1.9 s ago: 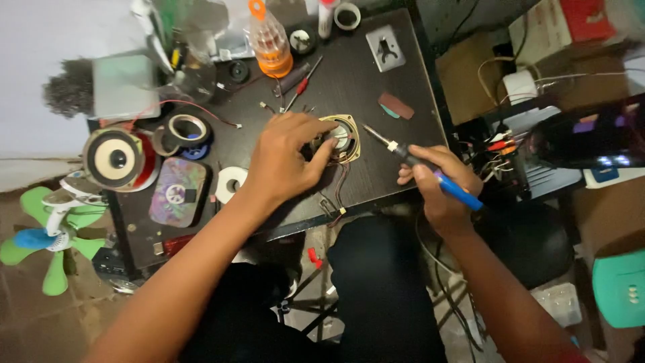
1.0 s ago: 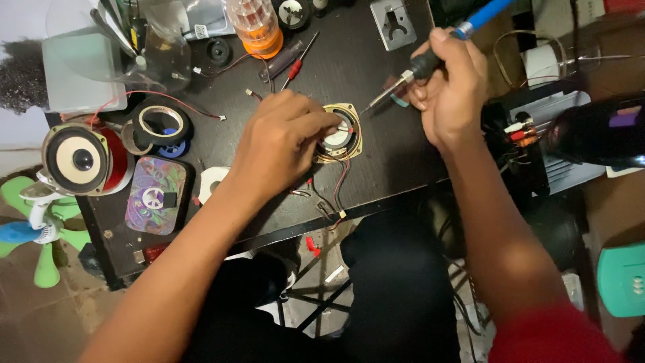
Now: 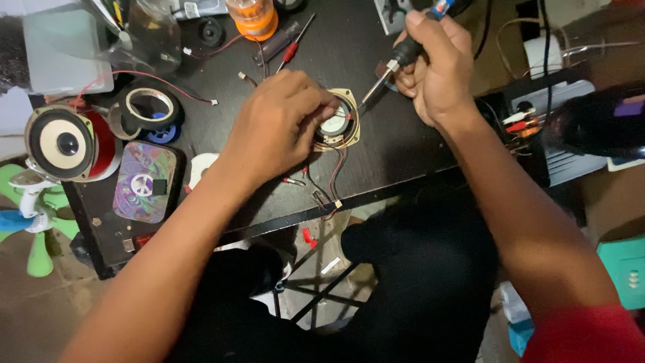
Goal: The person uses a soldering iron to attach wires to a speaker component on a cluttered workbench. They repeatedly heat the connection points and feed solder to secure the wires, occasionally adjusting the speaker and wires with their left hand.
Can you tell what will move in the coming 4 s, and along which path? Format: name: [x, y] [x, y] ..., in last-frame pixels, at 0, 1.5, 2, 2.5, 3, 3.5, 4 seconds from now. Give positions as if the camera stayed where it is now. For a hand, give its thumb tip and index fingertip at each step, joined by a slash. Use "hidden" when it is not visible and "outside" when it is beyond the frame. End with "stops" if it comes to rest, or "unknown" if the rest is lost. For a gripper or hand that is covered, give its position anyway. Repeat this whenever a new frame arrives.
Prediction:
right hand: [413, 18]/[404, 47] [401, 20]/[398, 52] [399, 19]/[398, 54] [397, 21]/[395, 54] [397, 21]/[396, 52] [396, 20]/[395, 51] [404, 18]/[400, 50]

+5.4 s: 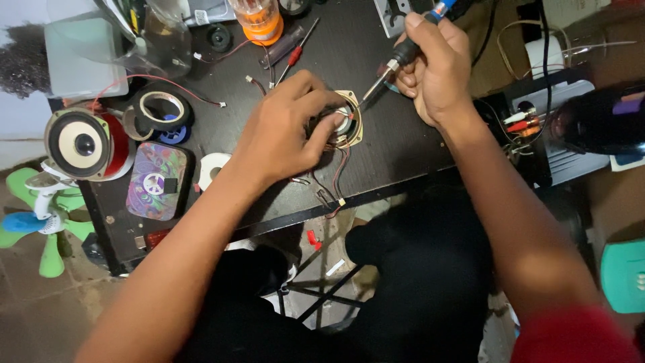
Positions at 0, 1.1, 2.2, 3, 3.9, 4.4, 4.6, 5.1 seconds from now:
blue-handled soldering iron: [409, 48] [414, 48] [417, 49] [418, 54] [423, 57] stops
left hand: [338, 115]/[341, 101] [324, 90]/[331, 84] [347, 89]/[349, 96] [348, 96]/[356, 94] stops
right hand: [410, 20]/[405, 54] [413, 19]/[408, 49] [416, 20]/[410, 51] [416, 30]/[412, 58] [425, 32]/[418, 56] stops

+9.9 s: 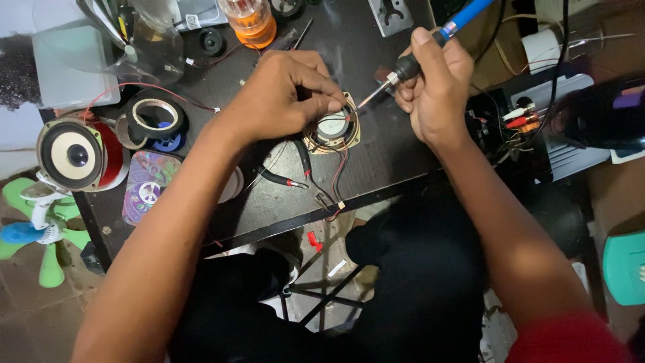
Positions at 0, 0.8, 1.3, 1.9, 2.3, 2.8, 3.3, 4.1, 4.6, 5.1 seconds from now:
left hand: [340, 104]/[349, 101] [341, 103]/[348, 102] [340, 104]/[349, 102] [340, 104]/[348, 100] [340, 104]/[348, 100] [339, 103]/[348, 101] [340, 104]/[347, 101] [339, 103]/[348, 101] [338, 100]/[344, 101] [325, 91]/[337, 71]

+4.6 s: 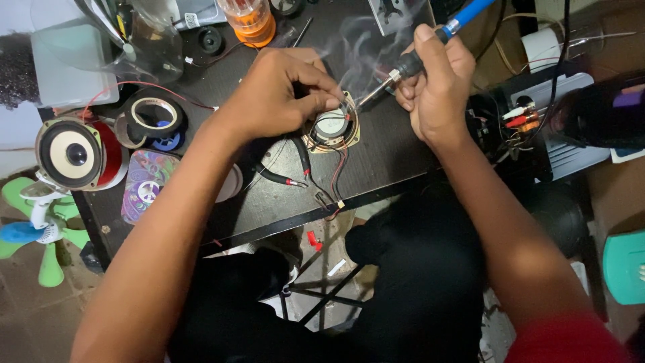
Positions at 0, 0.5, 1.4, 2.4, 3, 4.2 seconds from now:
blue-handled soldering iron: [417, 57] [414, 60] [409, 60] [409, 45] [383, 46] [383, 48]
left hand: [338, 99]/[344, 99] [325, 89]/[337, 69] [328, 117]/[329, 111] stops
right hand: [422, 32]/[416, 56] [418, 33]/[411, 59] [415, 33]/[407, 59] [408, 15]/[410, 40] [377, 15]/[384, 43] [377, 17]/[386, 47]

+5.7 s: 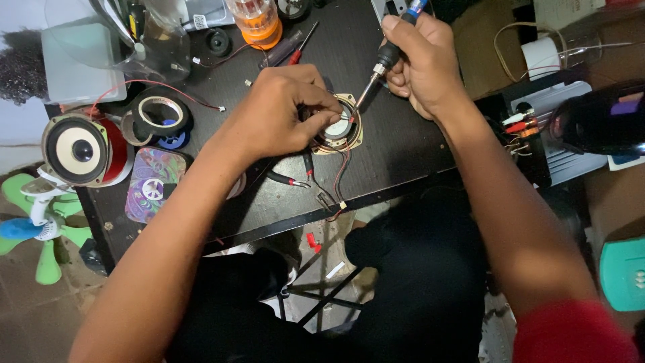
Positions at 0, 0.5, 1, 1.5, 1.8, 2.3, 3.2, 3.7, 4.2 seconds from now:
blue-handled soldering iron: [391, 51] [392, 51] [393, 50] [392, 52] [393, 50] [392, 51] [394, 48] [403, 29] outside
right hand: [385, 21]/[392, 47] [388, 20]/[392, 47] [390, 18]/[392, 47] [388, 20]/[393, 48] [390, 20]/[393, 46] [388, 19]/[392, 47] [391, 16]/[394, 43] outside/[399, 26] outside

